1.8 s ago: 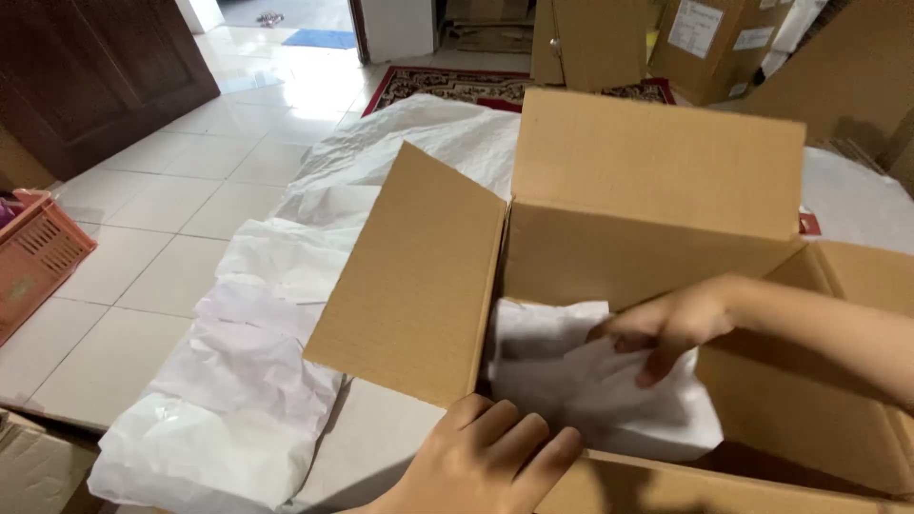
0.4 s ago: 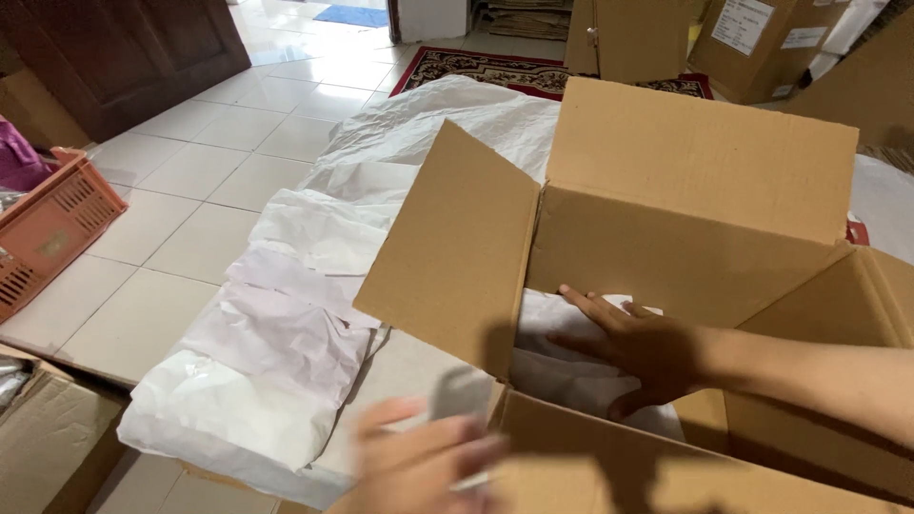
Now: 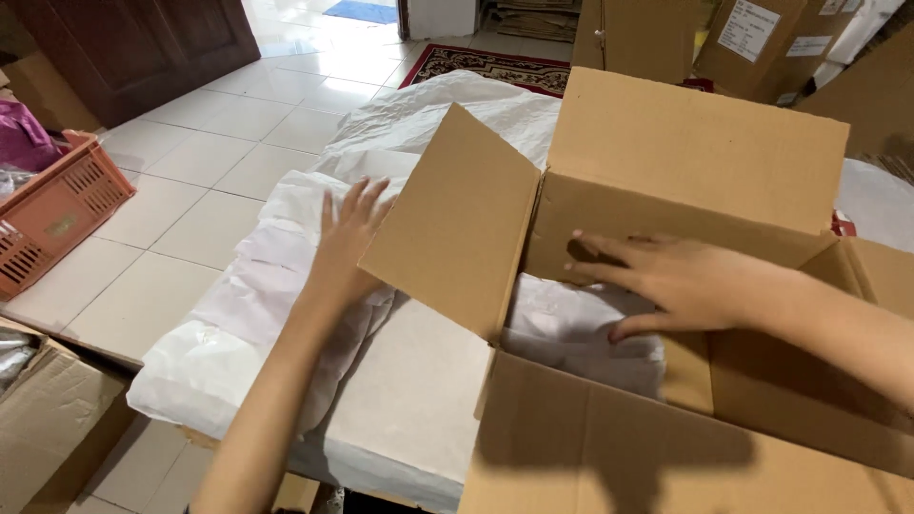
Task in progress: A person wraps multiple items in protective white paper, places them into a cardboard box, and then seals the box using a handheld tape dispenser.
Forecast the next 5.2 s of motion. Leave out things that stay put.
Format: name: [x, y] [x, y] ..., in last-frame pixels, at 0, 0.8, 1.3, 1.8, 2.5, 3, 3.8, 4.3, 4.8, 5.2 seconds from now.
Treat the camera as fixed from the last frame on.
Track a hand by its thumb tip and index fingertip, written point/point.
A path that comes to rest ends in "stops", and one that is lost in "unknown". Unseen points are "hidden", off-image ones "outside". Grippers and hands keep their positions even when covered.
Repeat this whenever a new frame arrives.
white paper-wrapped packet: [307, 210] [239, 148] [713, 319] [766, 336] [718, 381] [721, 391] [726, 392] [725, 390] [715, 380] [723, 371]
left hand: [395, 238]/[396, 197] [290, 141]/[224, 108] [774, 464]/[812, 479] [654, 486]/[581, 417] [641, 422]/[584, 410] [641, 431]/[584, 406] [651, 461]/[580, 410] [640, 463]/[582, 405] [502, 414]/[522, 335] [405, 293]/[376, 236]
right hand: [608, 339]/[568, 269] [721, 311]/[680, 226] [729, 299]/[704, 254] [761, 323]/[761, 303] [718, 359]/[697, 315] [710, 412]/[687, 312] [676, 364]/[663, 305] [680, 353]/[674, 307] [655, 359]/[659, 311] [688, 292]/[683, 240]

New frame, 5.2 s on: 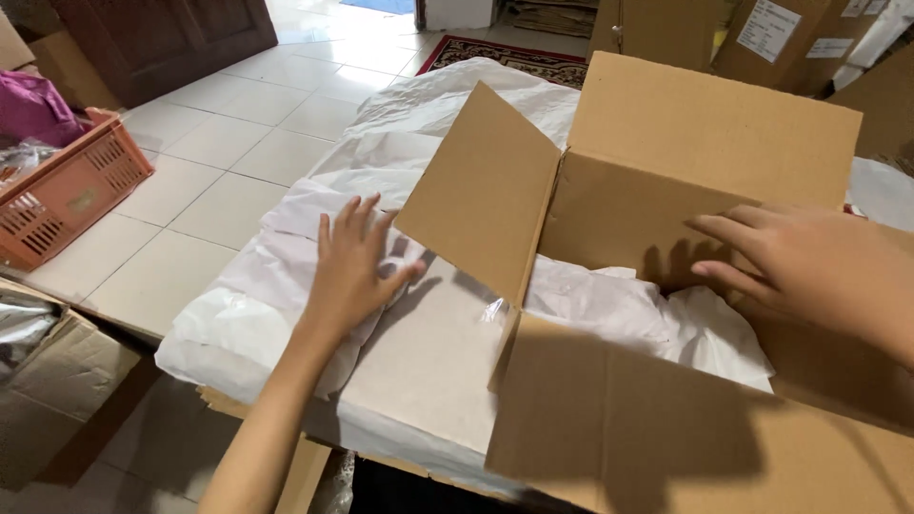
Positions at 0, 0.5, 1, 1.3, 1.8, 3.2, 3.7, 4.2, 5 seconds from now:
flat pale lilac paper-wrapped packet: [314, 217] [330, 218] [295, 170] [521, 187] [766, 201] [614, 283] [622, 284] [631, 266] [606, 284]
left hand: [422, 267]/[397, 212] [391, 258]/[409, 222] [345, 213]/[329, 183] [586, 308]/[626, 275] [680, 453]/[705, 308] [592, 335]/[599, 348] [602, 333]/[600, 345] [617, 348]/[602, 347] [635, 387]/[600, 341]
right hand: [698, 272]/[694, 224] [730, 349]/[716, 296] [727, 346]/[713, 300] [840, 338]/[714, 208] [772, 295]/[749, 226] [632, 260]/[665, 280] [635, 252]/[673, 266] [647, 241]/[686, 250] [640, 318]/[588, 257]

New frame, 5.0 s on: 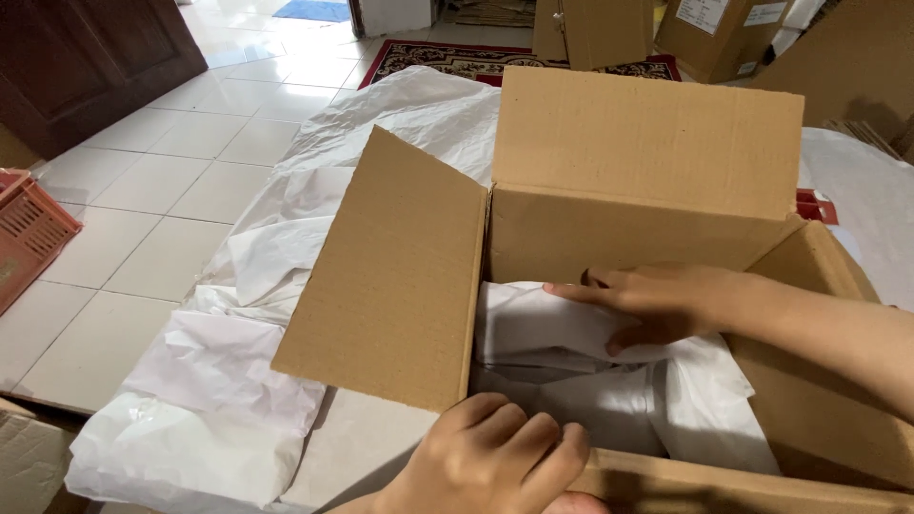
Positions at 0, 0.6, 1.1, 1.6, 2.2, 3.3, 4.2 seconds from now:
crinkled pale lilac paper-wrapped packet: [221, 364] [221, 364] [221, 364] [220, 370] [23, 410] [677, 304] [581, 399]
left hand: [611, 513]/[565, 433] outside/[592, 443] [372, 416]/[293, 344] [292, 391]/[257, 325] outside outside/[546, 476] [559, 450]/[558, 452]
right hand: [614, 351]/[550, 288] [689, 441]/[609, 363] outside/[668, 399] outside/[666, 390] outside/[675, 431] [735, 308]/[688, 288] [622, 446]/[552, 322]

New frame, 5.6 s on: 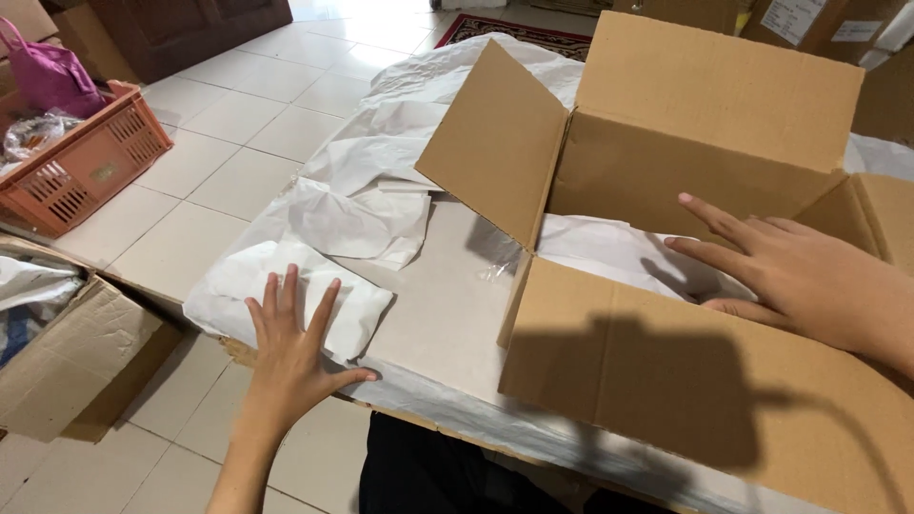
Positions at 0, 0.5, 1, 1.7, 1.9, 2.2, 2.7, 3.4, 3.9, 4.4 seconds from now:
white paper-wrapped packet: [307, 296] [308, 294] [320, 312] [229, 307] [425, 328] [690, 273] [837, 154] [747, 296] [747, 291] [737, 299]
left hand: [377, 377]/[337, 281] [351, 346]/[335, 313] [299, 351]/[337, 334] [215, 328]/[239, 307] [417, 482]/[410, 482] [669, 357]/[721, 377] [639, 378]/[620, 306] [624, 327]/[627, 322] [644, 344]/[630, 283] [633, 344]/[623, 287]
right hand: [709, 310]/[673, 242] [709, 306]/[684, 260] [707, 303]/[685, 263] [702, 271]/[695, 232] [743, 278]/[673, 210] [750, 223]/[719, 157] [860, 170]/outside [777, 279]/[815, 184] [711, 306]/[718, 229] [696, 312]/[700, 237]

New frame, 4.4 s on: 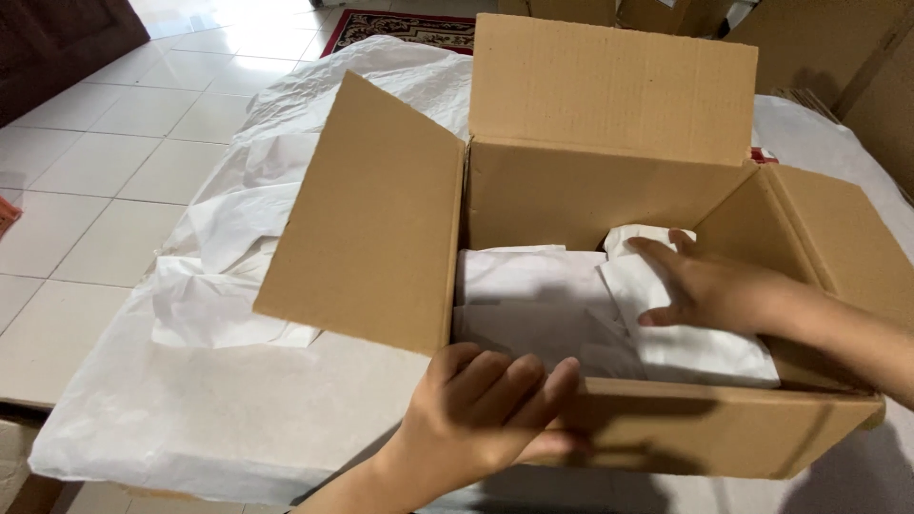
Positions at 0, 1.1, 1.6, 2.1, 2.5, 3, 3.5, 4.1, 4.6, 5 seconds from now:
white paper-wrapped packet: [678, 307] [687, 299] [673, 296] [671, 292] [674, 294] [676, 292] [676, 292] [682, 288] stops
creased white paper-wrapped packet: [221, 307] [221, 307] [221, 307] [221, 307] [227, 328] [182, 378] [179, 424] [224, 414] stops
left hand: [589, 447]/[565, 368] [601, 461]/[563, 377] [586, 483]/[580, 370] [178, 276]/[96, 274] [201, 319]/[152, 320] [163, 345]/[81, 312] [119, 389]/[80, 348] [292, 266]/[278, 238] [354, 242]/[341, 225] [350, 198]/[336, 166]
right hand: [642, 326]/[630, 242] [656, 290]/[675, 223] [643, 333]/[640, 241] [644, 323]/[640, 239] [648, 316]/[647, 242] [650, 314]/[646, 240] [655, 314]/[648, 239] [660, 312]/[651, 238] stops

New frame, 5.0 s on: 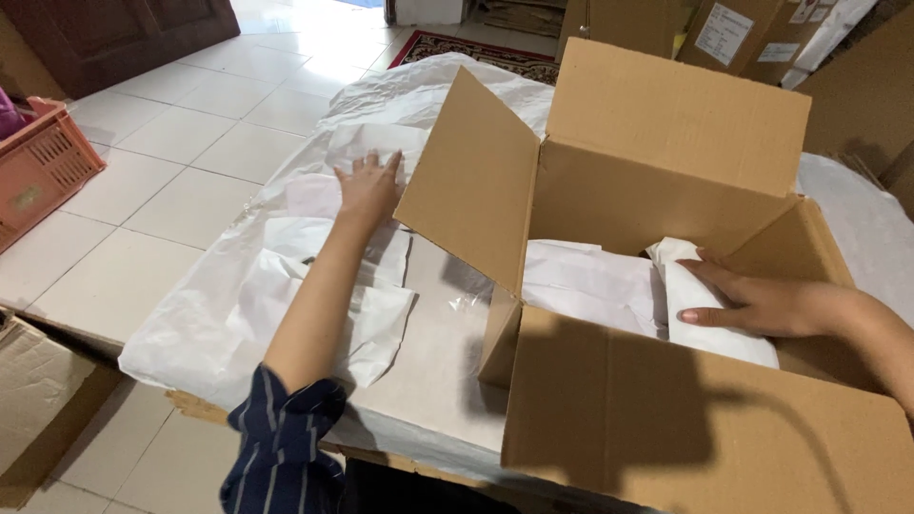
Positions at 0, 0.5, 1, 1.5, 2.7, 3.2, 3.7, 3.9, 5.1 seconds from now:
white paper-wrapped packet: [711, 304] [703, 304] [708, 306] [702, 303] hidden [718, 335] stops
wide white paper-wrapped packet: [371, 146] [363, 145] [304, 87] [344, 187] [716, 263] [731, 224] [624, 236] [615, 234] [571, 231]
left hand: [409, 185]/[401, 156] [417, 160]/[421, 141] [290, 78]/[287, 55] [399, 227]/[412, 219] [689, 355]/[749, 356] [598, 423]/[598, 340] [586, 442]/[589, 394] [588, 432]/[595, 381] [522, 416]/[524, 325]
right hand: [687, 316]/[688, 258] [680, 308]/[684, 256] [685, 310]/[688, 258] [683, 311]/[687, 257] [748, 249]/[695, 225] [834, 265]/[794, 194] [694, 261]/[649, 223] [671, 269]/[642, 232] [603, 290]/[577, 210]

